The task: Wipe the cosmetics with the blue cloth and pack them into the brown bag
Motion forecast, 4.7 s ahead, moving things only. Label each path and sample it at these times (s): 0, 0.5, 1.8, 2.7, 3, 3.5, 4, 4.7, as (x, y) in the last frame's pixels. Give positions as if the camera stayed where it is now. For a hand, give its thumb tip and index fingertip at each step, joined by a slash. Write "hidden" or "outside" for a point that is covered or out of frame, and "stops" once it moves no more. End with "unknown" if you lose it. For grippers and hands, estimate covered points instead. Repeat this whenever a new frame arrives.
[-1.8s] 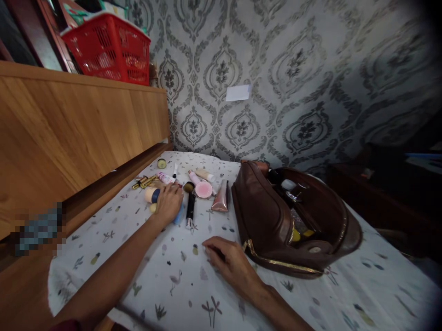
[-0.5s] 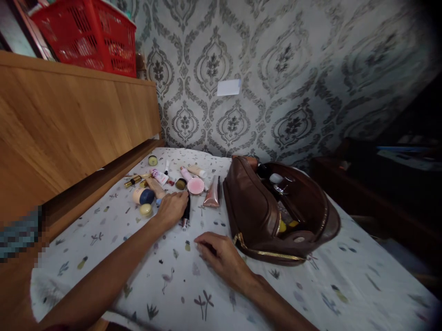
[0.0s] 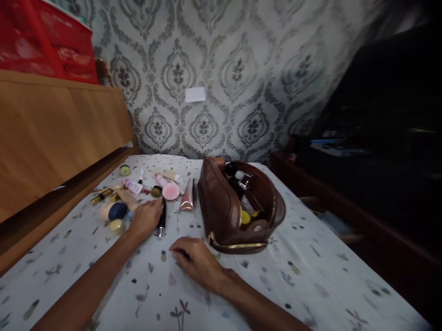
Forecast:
blue cloth: hidden hidden (160, 211) (135, 214) stops
black tube with silver cap: (162, 218) (164, 216) (164, 218) (169, 216) stops
left hand: (162, 205)/(162, 205) (162, 206)/(161, 209) (162, 209)/(161, 211) (167, 210)/(168, 209) (166, 210)/(169, 207) (163, 210)/(166, 207) (171, 214)/(169, 205) (161, 212)/(170, 204)

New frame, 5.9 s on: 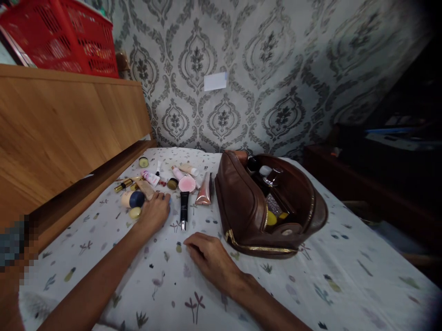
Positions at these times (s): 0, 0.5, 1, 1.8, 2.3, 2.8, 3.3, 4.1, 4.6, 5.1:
cream tube with white cap: (188, 169) (188, 169) hidden hidden (191, 170) (179, 181) (175, 193) (173, 192) (199, 220) (198, 225)
blue cloth: hidden (165, 199) (168, 193) (171, 186) (172, 185) hidden hidden (162, 199) (181, 212) (177, 209)
left hand: (166, 203)/(169, 201) (169, 178)/(172, 177) (198, 175)/(199, 169) (186, 172)/(190, 169) (190, 173)/(192, 169) (179, 184)/(183, 177) (169, 205)/(182, 204) (169, 203)/(170, 190) (184, 236)/(194, 212) (185, 225)/(190, 210)
right hand: (191, 246)/(183, 251) (191, 247)/(183, 251) (191, 246)/(182, 250) (190, 250)/(181, 251) (190, 251)/(182, 249) (189, 249)/(183, 248) (191, 246)/(183, 250) (185, 250)/(178, 237) (196, 222)/(196, 228) (194, 231)/(197, 217)

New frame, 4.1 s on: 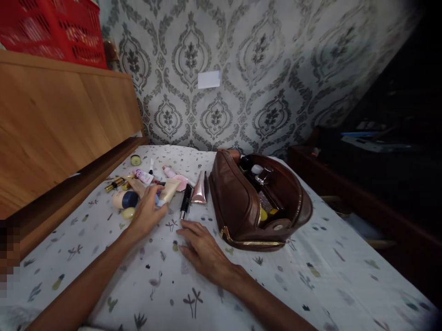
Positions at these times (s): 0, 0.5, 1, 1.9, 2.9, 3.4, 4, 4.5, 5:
cream tube with white cap: (168, 191) (195, 219) (193, 224) (197, 220) (188, 220) (185, 230) (180, 218) (177, 218) (183, 214)
blue cloth: (157, 199) (176, 211) (172, 209) (163, 215) (177, 216) (170, 220) (155, 225) (160, 222) (168, 220)
left hand: (164, 202)/(165, 190) (181, 235)/(191, 211) (181, 224)/(185, 209) (172, 206)/(172, 203) (184, 218)/(188, 210) (185, 218)/(182, 218) (172, 205)/(177, 202) (175, 206)/(177, 207) (176, 205)/(175, 207)
right hand: (182, 248)/(174, 236) (193, 221)/(192, 227) (191, 230)/(193, 216) (194, 221)/(195, 223) (189, 231)/(186, 216) (189, 228)/(191, 237) (188, 235)/(187, 229) (176, 244)/(184, 239) (180, 241)/(195, 234)

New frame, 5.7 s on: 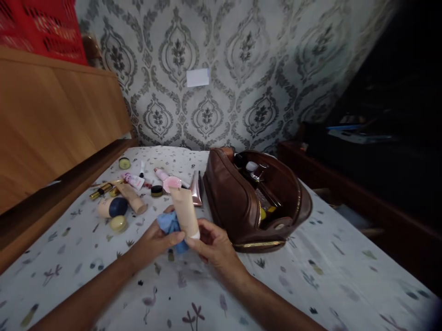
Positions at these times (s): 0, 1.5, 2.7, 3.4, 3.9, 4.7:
cream tube with white cap: (185, 212) (287, 220) hidden (290, 202) (289, 199) (285, 206)
blue cloth: (172, 230) (181, 213) (196, 200) stops
brown leather bag: (256, 198) (256, 198) (250, 194) (254, 189) (252, 189) (252, 202)
left hand: (183, 231)/(187, 214) (190, 224)/(188, 205) (265, 245)/(290, 240) (277, 227)/(289, 228) (272, 231)/(291, 226) (261, 194)/(265, 198)
right hand: (185, 241)/(186, 229) (308, 245)/(311, 187) unknown

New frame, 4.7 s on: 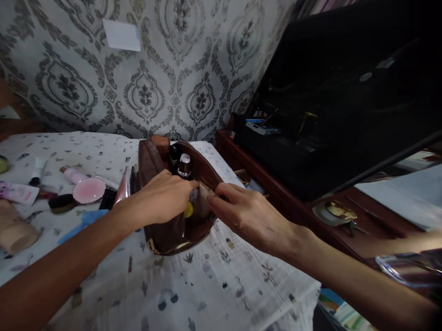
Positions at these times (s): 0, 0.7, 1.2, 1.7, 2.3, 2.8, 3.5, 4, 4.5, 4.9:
left hand: (184, 190)/(190, 193) (188, 195)/(189, 196) (208, 200)/(205, 185) (207, 195)/(208, 195) (174, 198)/(183, 198) (162, 201)/(182, 193) (111, 203)/(118, 194) (95, 208)/(105, 203) (94, 210)/(104, 204) (86, 200)/(85, 176)
right hand: (216, 204)/(219, 213) (229, 205)/(221, 214) (216, 204)/(205, 189) (213, 203)/(202, 188) (218, 231)/(205, 219) (152, 300)/(152, 298) (110, 285)/(95, 287) (116, 279)/(97, 292) (92, 279)/(72, 288) (97, 281)/(79, 289)

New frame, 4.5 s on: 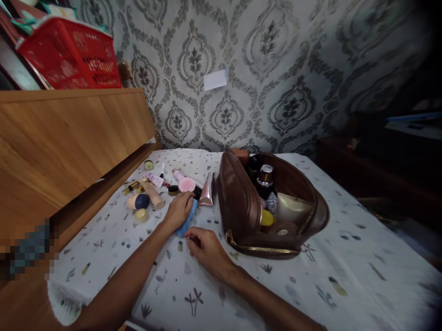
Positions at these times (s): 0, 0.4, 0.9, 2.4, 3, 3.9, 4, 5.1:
rose-gold tube and dark pencil: (207, 190) (207, 190) (207, 190) (209, 189) (209, 186) (206, 202) (206, 206) (201, 214)
left hand: (191, 198)/(196, 197) (186, 192)/(187, 176) (187, 190)/(185, 178) (212, 204)/(209, 187) (204, 196)/(202, 196) (191, 197)/(189, 185) (193, 196)/(188, 183) (184, 201)/(184, 186)
right hand: (191, 241)/(181, 240) (193, 244)/(184, 243) (193, 245)/(183, 244) (194, 248)/(183, 244) (193, 239)/(187, 231) unknown

